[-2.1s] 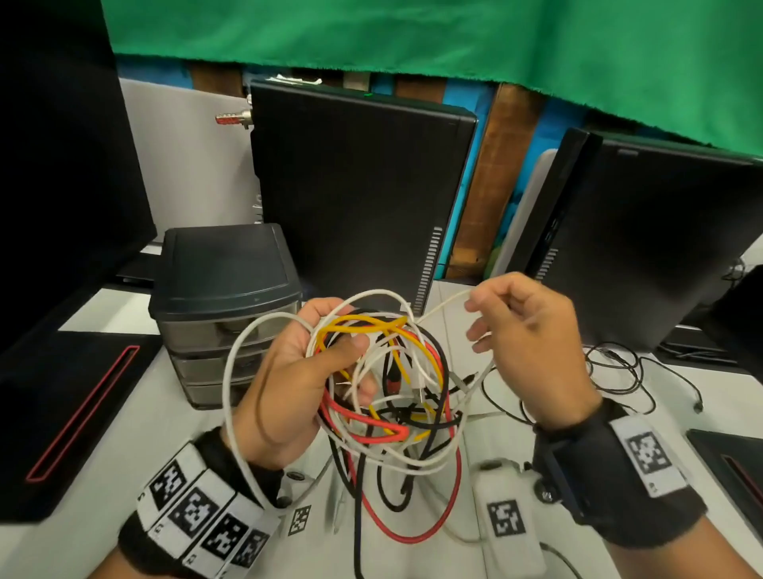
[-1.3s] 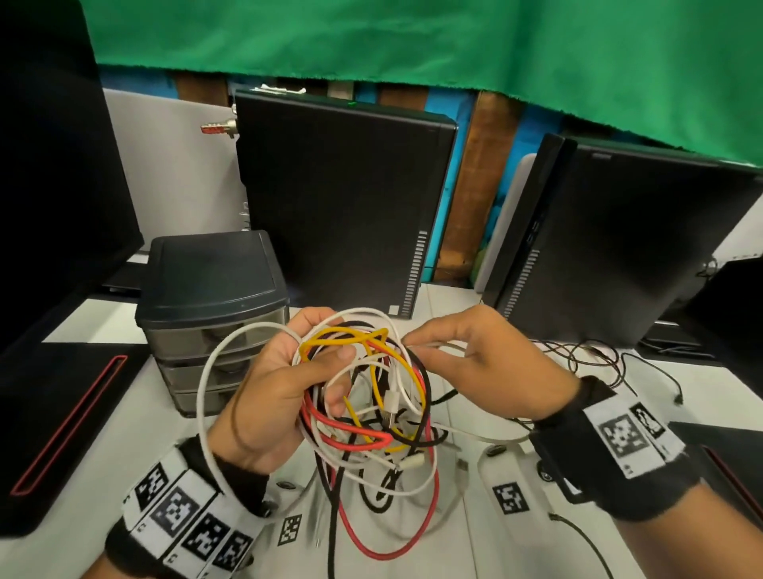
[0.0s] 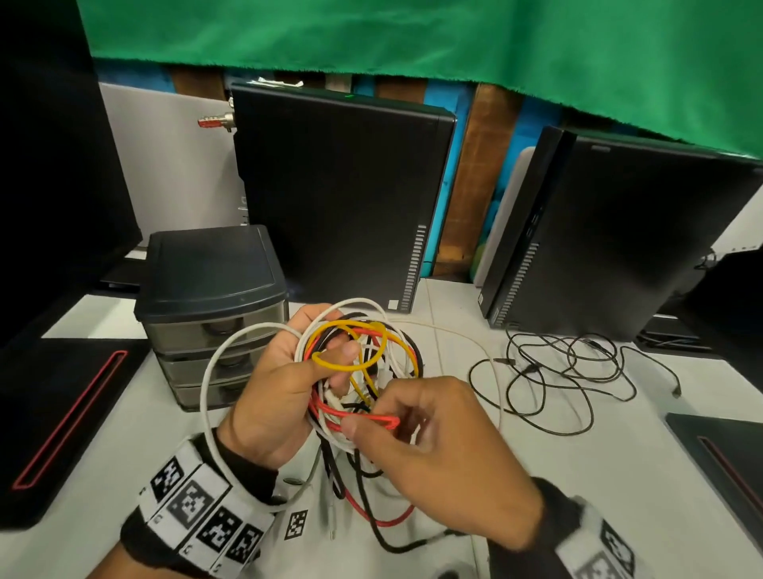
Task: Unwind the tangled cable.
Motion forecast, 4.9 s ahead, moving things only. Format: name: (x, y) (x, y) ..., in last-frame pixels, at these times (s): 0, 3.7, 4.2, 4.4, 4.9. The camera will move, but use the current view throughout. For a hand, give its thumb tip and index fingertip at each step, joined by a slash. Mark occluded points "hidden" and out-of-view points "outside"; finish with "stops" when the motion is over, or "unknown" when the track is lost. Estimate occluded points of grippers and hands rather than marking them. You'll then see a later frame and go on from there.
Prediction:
tangled bundle of multicolored cables: (361, 376) hidden hidden hidden (392, 341)
off-white USB cable: hidden (428, 444) (386, 414) (451, 344) (600, 388)
right hand: (343, 430)/(368, 440) (467, 357)/(460, 317) (342, 379)/(339, 404) (447, 339)/(444, 351) (584, 350)/(590, 348)

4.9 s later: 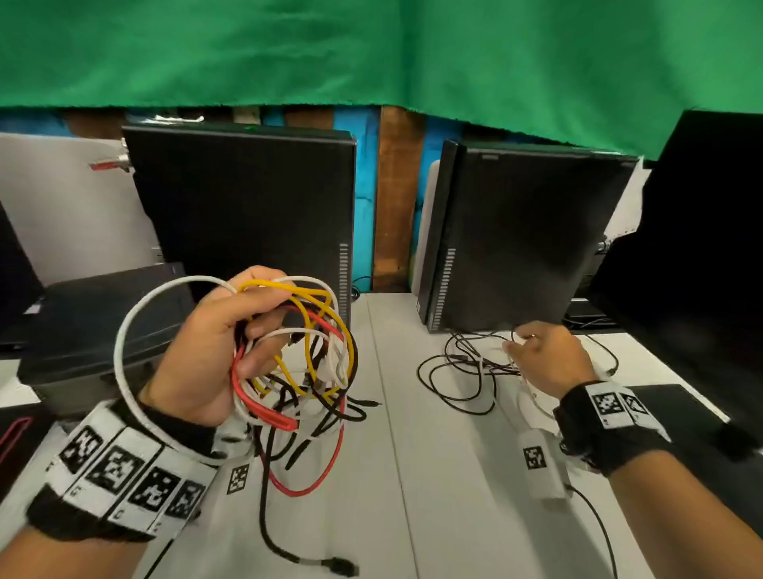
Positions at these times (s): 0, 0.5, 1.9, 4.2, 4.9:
tangled bundle of multicolored cables: (292, 364) (331, 358) (329, 367) (305, 362) (304, 379)
off-white USB cable: (525, 376) (531, 433) stops
white cable: hidden hidden hidden (182, 497) (372, 224)
left hand: (275, 284)/(279, 292) (259, 262)/(263, 302) (286, 341)/(311, 334) (332, 351)/(305, 315) (303, 351)/(319, 322)
right hand: (505, 343)/(513, 340) (395, 351)/(354, 374) (409, 366)/(358, 392) (306, 306)/(313, 326) (382, 208)/(391, 222)

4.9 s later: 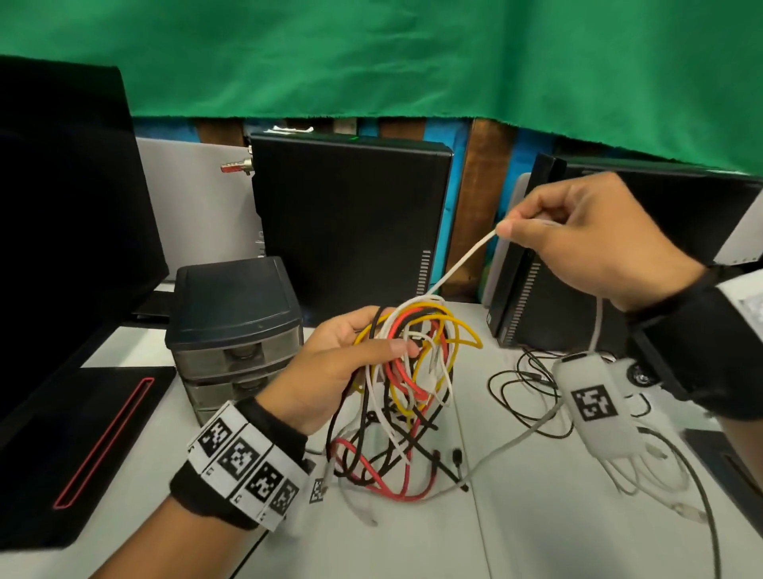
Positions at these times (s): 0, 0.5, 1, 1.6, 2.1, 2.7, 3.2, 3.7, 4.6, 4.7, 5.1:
tangled bundle of multicolored cables: (405, 376) (400, 393) (399, 388) (417, 394) (372, 388) (352, 364) (380, 426) (350, 423) (379, 441) (377, 459) (390, 432)
white cable: (525, 239) (602, 149) (510, 343) (454, 284) (619, 279) (560, 395) (560, 395) (538, 412) (548, 412) stops
left hand: (412, 350)/(419, 324) (387, 363)/(412, 349) (395, 351)/(410, 334) (422, 348)/(436, 357) (382, 370)/(377, 350) (300, 313)/(317, 317) (333, 369)/(338, 376) (308, 356)/(299, 385) (354, 389)/(360, 404) (354, 399)/(365, 401) (353, 387)/(365, 396)
right hand: (493, 221)/(501, 235) (663, 65)/(670, 91) (498, 291)/(478, 273) (436, 273)/(424, 285) (590, 173)/(575, 190) (440, 393)/(439, 343) (460, 424)/(451, 428) (589, 434)/(579, 436) (449, 458)/(441, 465) (458, 489)/(446, 475) (514, 446)/(507, 451)

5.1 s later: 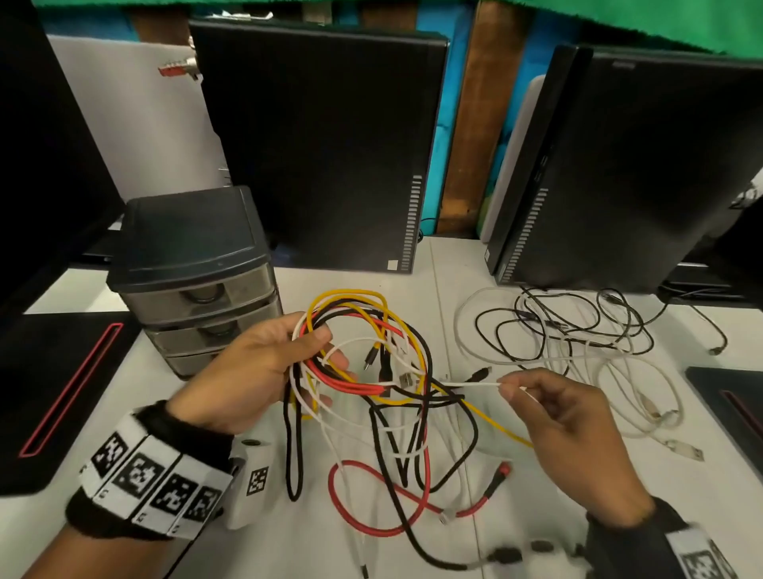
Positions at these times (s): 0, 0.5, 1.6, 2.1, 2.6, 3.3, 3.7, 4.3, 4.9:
tangled bundle of multicolored cables: (370, 376) (318, 339) (405, 412) (393, 432) (401, 437) (368, 401) (326, 371) (299, 364) (358, 386)
left hand: (326, 329)/(341, 339) (255, 286)/(278, 288) (381, 405)/(414, 368) (343, 388)/(357, 376) (353, 389)/(369, 381) (312, 348)/(316, 336) (255, 335)/(249, 337) (195, 330)/(208, 343) (262, 348)/(266, 373)
right hand: (504, 388)/(496, 394) (588, 366)/(590, 363) (456, 439)/(454, 427) (488, 426)/(478, 404) (481, 404)/(478, 422) (464, 433)/(467, 429) (384, 530)/(381, 469) (395, 539)/(417, 575) (497, 443)/(499, 454)

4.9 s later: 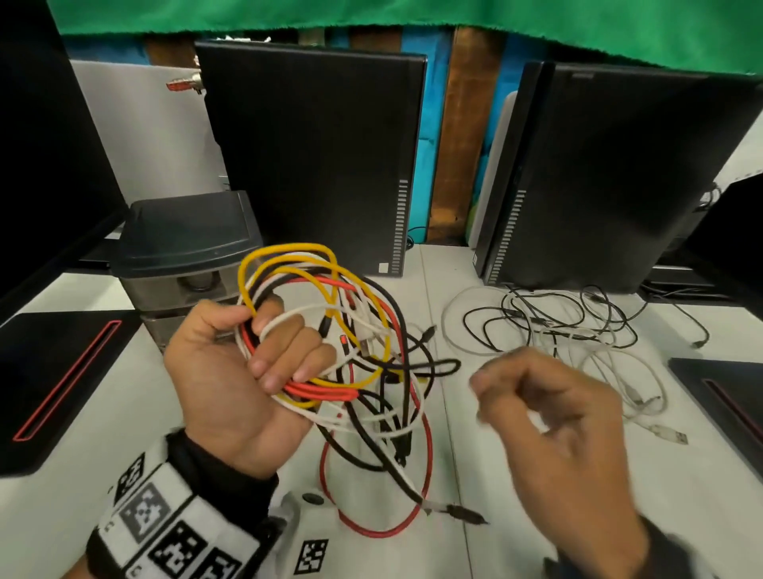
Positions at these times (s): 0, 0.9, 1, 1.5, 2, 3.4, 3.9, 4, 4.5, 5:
tangled bundle of multicolored cables: (340, 346) (327, 348) (318, 350) (312, 340) (343, 360) (365, 388) (353, 378) (344, 380) (324, 358) (337, 378)
left hand: (250, 306)/(253, 332) (247, 291)/(243, 312) (237, 281)/(238, 309) (231, 287)/(240, 335) (266, 311)/(265, 377) (364, 313)/(309, 369) (348, 290)/(300, 362) (346, 295)/(292, 362) (295, 279)/(277, 338) (324, 319)/(332, 365)
right hand: (467, 391)/(469, 402) (635, 279)/(623, 325) (584, 312)/(577, 335) (422, 451)/(403, 456) (375, 441)/(385, 498) (557, 307)/(565, 309) outside/(680, 233) unknown

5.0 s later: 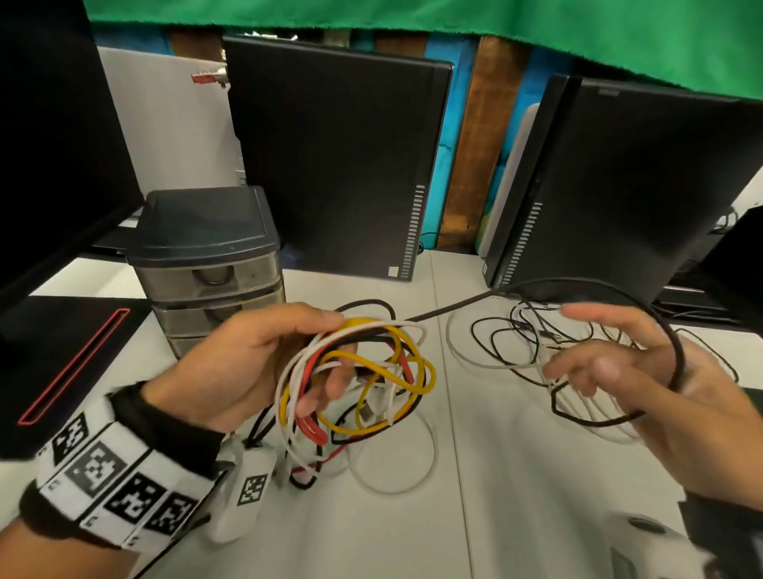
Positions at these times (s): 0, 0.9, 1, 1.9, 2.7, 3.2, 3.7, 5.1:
tangled bundle of multicolored cables: (355, 382) (389, 432) (396, 438) (417, 446) (400, 381) (373, 361) (325, 330) (319, 333)
left hand: (347, 321)/(349, 369) (406, 378)/(411, 426) (411, 383)/(413, 432) (441, 401)/(467, 424) (416, 339)/(446, 328) (412, 349)/(397, 281) (334, 281)/(325, 243) (304, 257)/(326, 244)
right hand: (634, 376)/(568, 309) (499, 384)/(483, 387) (469, 395)/(455, 401) (492, 383)/(468, 377) (370, 496)/(403, 500) (444, 409)/(436, 405) (558, 338)/(566, 294) (599, 321)/(577, 369)

